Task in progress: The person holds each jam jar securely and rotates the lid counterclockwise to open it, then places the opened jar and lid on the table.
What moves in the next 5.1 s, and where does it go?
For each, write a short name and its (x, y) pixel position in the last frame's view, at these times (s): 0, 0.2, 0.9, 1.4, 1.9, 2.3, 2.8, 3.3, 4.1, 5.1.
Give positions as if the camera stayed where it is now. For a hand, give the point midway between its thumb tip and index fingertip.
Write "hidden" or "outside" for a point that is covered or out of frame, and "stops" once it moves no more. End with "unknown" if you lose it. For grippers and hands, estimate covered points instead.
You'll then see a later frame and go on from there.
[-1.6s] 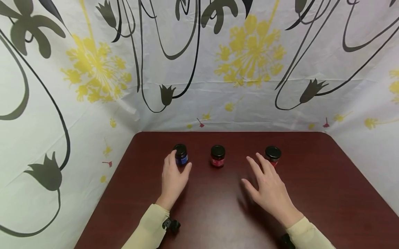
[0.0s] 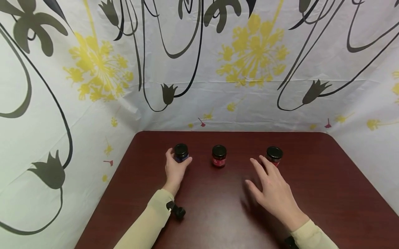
small blue-labeled jam jar: (181, 156) (181, 156) (181, 156) (182, 156) (183, 156) (182, 156) (181, 156) (183, 156) (185, 155) (189, 157)
black jar lid with white inside: (181, 149) (181, 149) (181, 149) (181, 149) (182, 149) (182, 149) (181, 148) (184, 148) (187, 148) (192, 150)
left hand: (185, 152) (185, 152) (187, 154) (188, 154) (189, 154) (187, 154) (186, 154) (188, 153) (192, 153) (195, 155)
right hand: (253, 171) (253, 171) (255, 170) (255, 170) (255, 170) (253, 170) (251, 170) (251, 170) (250, 168) (244, 162)

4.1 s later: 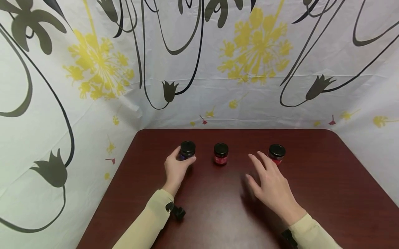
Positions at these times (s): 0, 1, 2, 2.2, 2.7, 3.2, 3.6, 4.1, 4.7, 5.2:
small blue-labeled jam jar: (186, 154) (191, 155) (195, 157) (195, 156) (197, 157) (200, 159) (202, 160) (205, 161) (207, 162) (209, 164)
black jar lid with white inside: (188, 146) (193, 148) (198, 150) (198, 150) (201, 151) (205, 152) (207, 154) (211, 155) (215, 156) (216, 158)
left hand: (193, 151) (197, 153) (202, 155) (202, 155) (205, 156) (208, 157) (210, 159) (213, 161) (215, 162) (217, 163)
right hand: (252, 166) (246, 160) (243, 159) stops

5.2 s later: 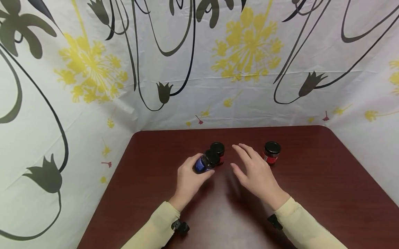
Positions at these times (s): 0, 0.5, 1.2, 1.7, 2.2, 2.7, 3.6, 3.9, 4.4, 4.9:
small blue-labeled jam jar: (205, 163) (206, 164) (208, 166) (210, 168) (212, 170) (213, 171) stops
black jar lid with white inside: (212, 157) (214, 159) (216, 161) (219, 162) (222, 165) (223, 166) (226, 168) stops
left hand: (213, 163) (215, 164) (216, 165) (218, 168) (221, 170) (222, 171) (225, 173) stops
right hand: (236, 156) (235, 156) (232, 157) (230, 159) (229, 161) (229, 162) (228, 169) (229, 169) stops

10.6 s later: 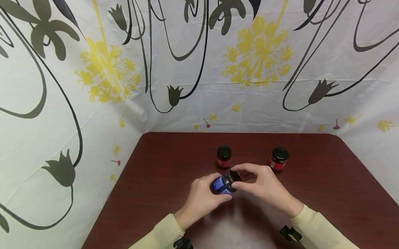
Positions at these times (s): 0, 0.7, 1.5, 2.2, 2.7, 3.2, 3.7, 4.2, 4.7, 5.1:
small blue-labeled jam jar: (221, 185) (221, 186) (221, 187) (219, 185) (215, 180) (209, 175) (203, 172) (199, 169) (194, 166) (190, 164)
black jar lid with white inside: (234, 180) (234, 182) (236, 182) (238, 181) (245, 181) (255, 184) (263, 186) (274, 187) (286, 190) (293, 192)
left hand: (232, 188) (232, 188) (232, 190) (226, 186) (221, 181) (215, 175) (210, 172) (207, 169) (201, 166) (197, 165)
right hand: (236, 178) (235, 179) (236, 180) (239, 180) (246, 182) (256, 185) (267, 187) (278, 188) (289, 191) (296, 193)

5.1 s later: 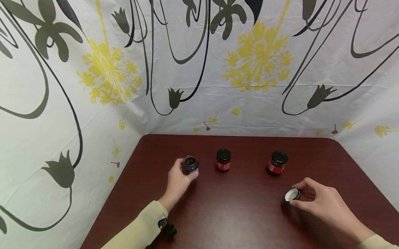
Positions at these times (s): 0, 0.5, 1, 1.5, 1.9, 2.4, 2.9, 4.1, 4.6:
small blue-labeled jam jar: (190, 166) (186, 163) (183, 160) (180, 158) stops
black jar lid with white inside: (292, 195) (301, 195) (308, 195) (314, 195) (315, 197) stops
left hand: (197, 167) (193, 164) (189, 161) (185, 158) (185, 158) (183, 159) (182, 159) (180, 156) (181, 152)
right hand: (296, 196) (307, 198) (316, 198) (321, 199) (323, 202) (324, 203) (324, 206) (324, 208) (321, 204)

